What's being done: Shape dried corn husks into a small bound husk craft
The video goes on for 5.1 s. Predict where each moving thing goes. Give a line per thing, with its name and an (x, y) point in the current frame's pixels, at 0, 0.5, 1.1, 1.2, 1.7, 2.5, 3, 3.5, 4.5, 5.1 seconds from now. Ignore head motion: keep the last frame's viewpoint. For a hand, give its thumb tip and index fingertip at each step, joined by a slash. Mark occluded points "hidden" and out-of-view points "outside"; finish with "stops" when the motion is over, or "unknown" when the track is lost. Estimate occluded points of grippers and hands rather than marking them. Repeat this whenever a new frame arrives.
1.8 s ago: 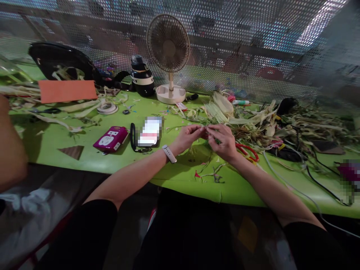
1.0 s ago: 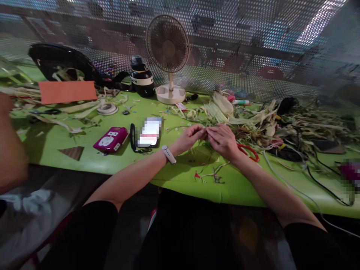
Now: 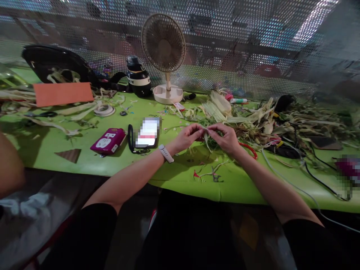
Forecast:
small folded corn husk bundle: (205, 135) (205, 134) (204, 135) (203, 133) (197, 122) (196, 121) (198, 121) (200, 122) (200, 129) (199, 138)
scissors with red and yellow handles: (243, 149) (243, 149) (243, 149) (243, 149) (234, 151) (246, 148) (227, 149) (220, 147) (224, 144) (226, 151)
left hand: (207, 132)/(203, 134) (207, 135)/(202, 133) (207, 139)/(204, 139) (206, 135)/(203, 135) (200, 123)/(199, 122) (200, 120)/(197, 119) (200, 119)/(196, 120) (202, 122)/(199, 125) (203, 128)/(201, 129) (201, 142)/(199, 142)
right hand: (208, 132)/(205, 131) (207, 131)/(206, 131) (207, 132)/(205, 132) (215, 126)/(213, 129) (236, 158)/(236, 155) (244, 151)/(250, 151) (218, 151)/(226, 150) (211, 150)/(220, 147) (227, 150)/(234, 151) (202, 139)/(201, 140)

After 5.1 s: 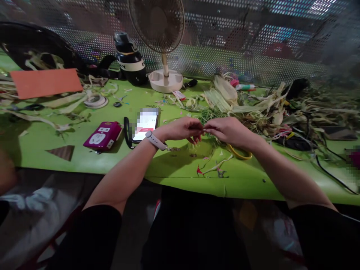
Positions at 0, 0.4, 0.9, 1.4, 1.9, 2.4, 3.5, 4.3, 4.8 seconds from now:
small folded corn husk bundle: (202, 130) (203, 129) (203, 129) (203, 127) (192, 129) (201, 121) (206, 120) stops
left hand: (205, 136)/(202, 135) (206, 126)/(205, 131) (206, 131)/(202, 132) (206, 128)/(202, 127) (189, 134)/(187, 129) (201, 130)/(202, 122) (208, 126)/(204, 120) (209, 127)/(203, 122) (210, 127)/(205, 124)
right hand: (206, 132)/(204, 133) (212, 127)/(202, 129) (208, 131)/(202, 130) (208, 129)/(206, 130) (209, 125)/(208, 126) (209, 122)/(208, 124) (211, 120)/(210, 123) (211, 124)/(209, 126) (212, 126)/(211, 126)

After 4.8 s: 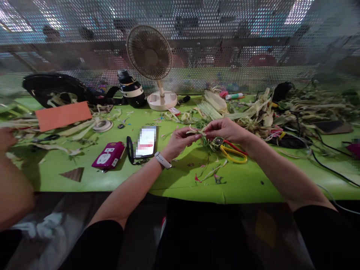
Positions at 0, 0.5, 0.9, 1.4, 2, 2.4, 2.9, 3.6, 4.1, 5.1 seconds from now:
small folded corn husk bundle: (199, 132) (199, 132) (200, 134) (201, 134) (202, 139) (202, 138) (202, 149) (201, 147) (200, 142) (201, 136)
left hand: (201, 137)/(198, 135) (202, 136)/(199, 134) (203, 135)/(199, 136) (203, 134)/(199, 138) (207, 146)/(201, 137) (208, 144)/(199, 139) (204, 140)/(200, 141) (204, 145)/(202, 142) (199, 133)/(207, 143) (205, 139)/(200, 138)
right hand: (203, 136)/(203, 136) (203, 139)/(203, 138) (202, 141)/(204, 139) (202, 138)/(205, 140) (207, 140)/(207, 143) (206, 140)/(205, 143) (209, 147)/(208, 149) (208, 145)/(207, 148) (206, 139)/(203, 141) (206, 138)/(207, 140)

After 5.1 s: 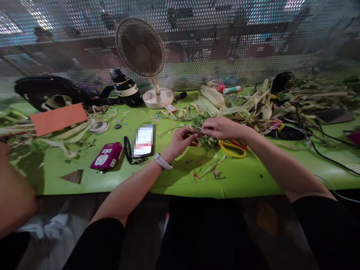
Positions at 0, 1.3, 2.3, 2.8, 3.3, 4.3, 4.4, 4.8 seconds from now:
small folded corn husk bundle: (198, 133) (191, 135) (193, 136) (192, 134) (194, 137) (189, 128) stops
thin green plant stem: hidden hidden hidden hidden hidden (208, 146) (208, 145) (206, 125)
left hand: (201, 136)/(197, 135) (196, 134)/(192, 134) (195, 135)/(194, 132) (197, 133)/(197, 135) (198, 137)/(198, 137) (189, 125)/(188, 127) stops
right hand: (203, 134)/(204, 136) (204, 131)/(196, 133) (206, 131)/(200, 135) (205, 130)/(199, 134) (201, 136)/(199, 139) (207, 137)/(206, 136) (207, 139)/(204, 135) (205, 118)/(209, 117)

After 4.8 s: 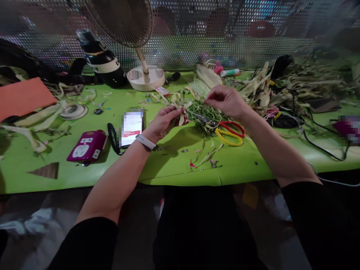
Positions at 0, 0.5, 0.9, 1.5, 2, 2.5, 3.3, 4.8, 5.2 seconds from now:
small folded corn husk bundle: (183, 113) (180, 108) (184, 112) (185, 111) (185, 114) (173, 103) (169, 101) (177, 103) (181, 112)
scissors with red and yellow handles: (220, 128) (220, 128) (220, 128) (220, 128) (220, 128) (220, 127) (215, 126) (209, 129) (209, 129)
thin green plant stem: (203, 111) (202, 122) (202, 129) (208, 98) (188, 138) hidden hidden hidden hidden
left hand: (184, 110)/(183, 111) (181, 103)/(179, 107) (184, 106)/(183, 109) (184, 106)/(184, 109) (187, 107)/(187, 111) (172, 99)/(174, 101) (169, 96)/(172, 96) (175, 99)/(174, 99) (180, 110)/(182, 110)
right hand: (202, 103)/(206, 103) (216, 89)/(214, 77) (202, 135)/(205, 132) (210, 87)/(220, 93) (195, 139)/(197, 137) (230, 138)/(228, 130) (228, 114)/(220, 143) (188, 107)/(192, 112) (192, 115)/(195, 119)

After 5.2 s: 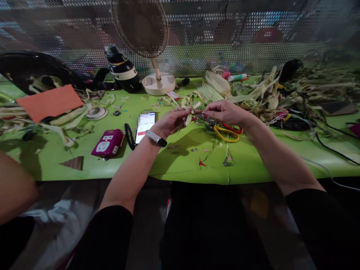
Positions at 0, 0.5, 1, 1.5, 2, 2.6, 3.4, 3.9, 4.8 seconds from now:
small folded corn husk bundle: (191, 113) (194, 117) (197, 119) (197, 120) (191, 116) (193, 114) stops
left hand: (191, 111)/(192, 111) (196, 116)/(195, 115) (202, 120)/(200, 120) (201, 119)/(197, 121) (195, 116)/(193, 117) (197, 111)/(194, 113) (201, 118)/(199, 119) (200, 110)/(194, 111) (197, 113)/(196, 114)

